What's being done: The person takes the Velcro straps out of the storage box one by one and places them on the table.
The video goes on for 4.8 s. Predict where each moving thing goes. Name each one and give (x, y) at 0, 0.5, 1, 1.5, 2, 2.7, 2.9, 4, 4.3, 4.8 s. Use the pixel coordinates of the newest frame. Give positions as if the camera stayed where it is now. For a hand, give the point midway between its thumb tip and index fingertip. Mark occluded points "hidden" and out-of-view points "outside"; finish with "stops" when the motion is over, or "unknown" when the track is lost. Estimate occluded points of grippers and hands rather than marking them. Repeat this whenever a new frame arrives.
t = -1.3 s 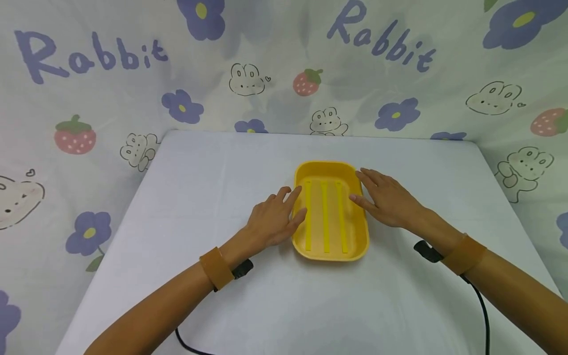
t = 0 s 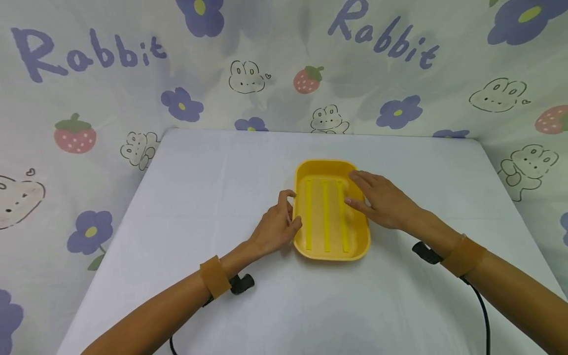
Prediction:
yellow Velcro strap: (343, 216) (343, 216) (343, 216) (341, 216) (342, 216) (343, 215) (344, 215) hidden hidden (350, 193)
right hand: (340, 189) (334, 200) (332, 218) (333, 224) (330, 222) (331, 226) (331, 226) (335, 221) (331, 213) (336, 185)

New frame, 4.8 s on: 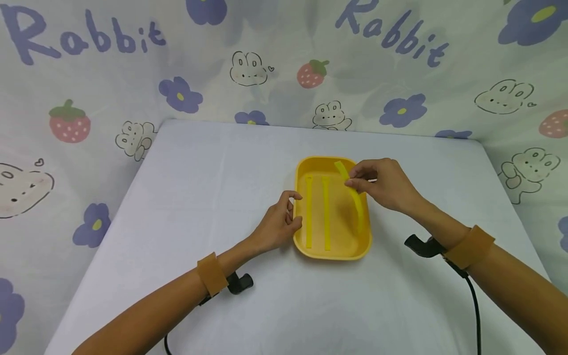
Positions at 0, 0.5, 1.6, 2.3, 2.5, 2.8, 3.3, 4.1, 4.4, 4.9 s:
yellow Velcro strap: (354, 192) (372, 191) (402, 197) (408, 214) (409, 216) (412, 217) stops
right hand: (340, 184) (360, 172) (392, 183) (398, 200) (399, 202) (403, 204) (404, 204) stops

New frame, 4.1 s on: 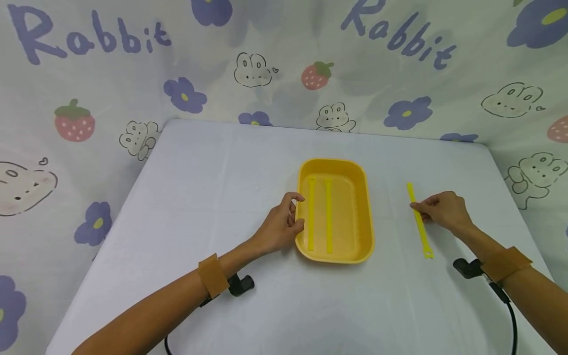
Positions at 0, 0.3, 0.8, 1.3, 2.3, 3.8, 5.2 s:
yellow Velcro strap: (329, 216) (329, 216) (329, 216) (329, 216) (329, 216) (329, 216) (338, 224)
right hand: (411, 209) (411, 208) (412, 208) (412, 209) (384, 186) (321, 228) (323, 234)

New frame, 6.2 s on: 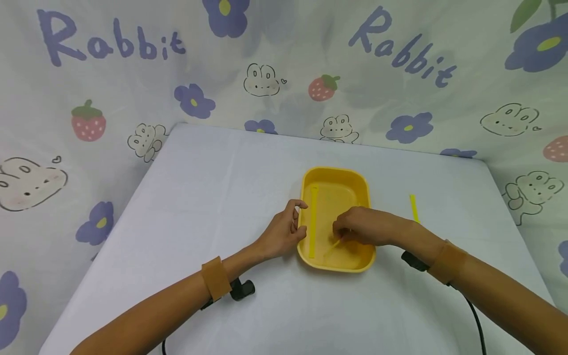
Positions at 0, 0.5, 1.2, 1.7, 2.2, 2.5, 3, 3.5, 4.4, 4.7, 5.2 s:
yellow Velcro strap: (344, 235) (349, 223) (356, 199) (385, 189) (402, 192) (404, 201) (397, 215) (398, 226) stops
right hand: (331, 244) (334, 232) (343, 199) (377, 172) (394, 177) (397, 187) (390, 202) (391, 213) (393, 218) stops

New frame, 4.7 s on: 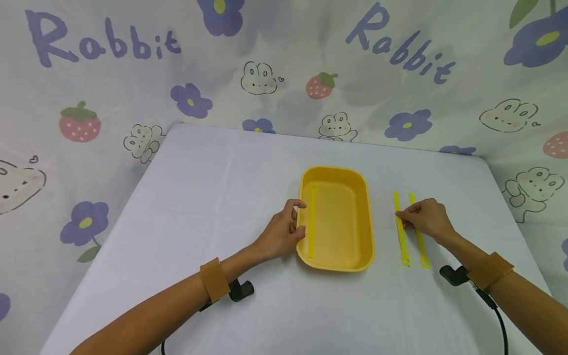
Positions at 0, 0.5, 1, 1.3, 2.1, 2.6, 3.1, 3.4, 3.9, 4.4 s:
yellow Velcro strap: (312, 220) (312, 220) (312, 220) (312, 220) (312, 220) (312, 220) (312, 220) (312, 220) (314, 222) (322, 228)
right hand: (393, 217) (393, 217) (394, 216) (393, 216) (360, 202) (328, 224) (314, 235) (308, 238) (308, 240) (310, 243)

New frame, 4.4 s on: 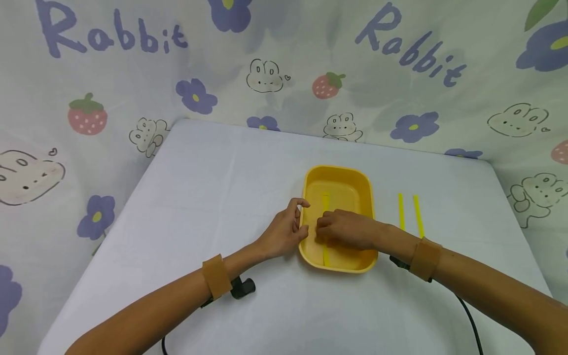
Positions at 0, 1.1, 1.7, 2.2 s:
yellow Velcro strap: (326, 229) (331, 237) (336, 223) (348, 217)
right hand: (313, 243) (319, 248) (319, 224) (329, 195)

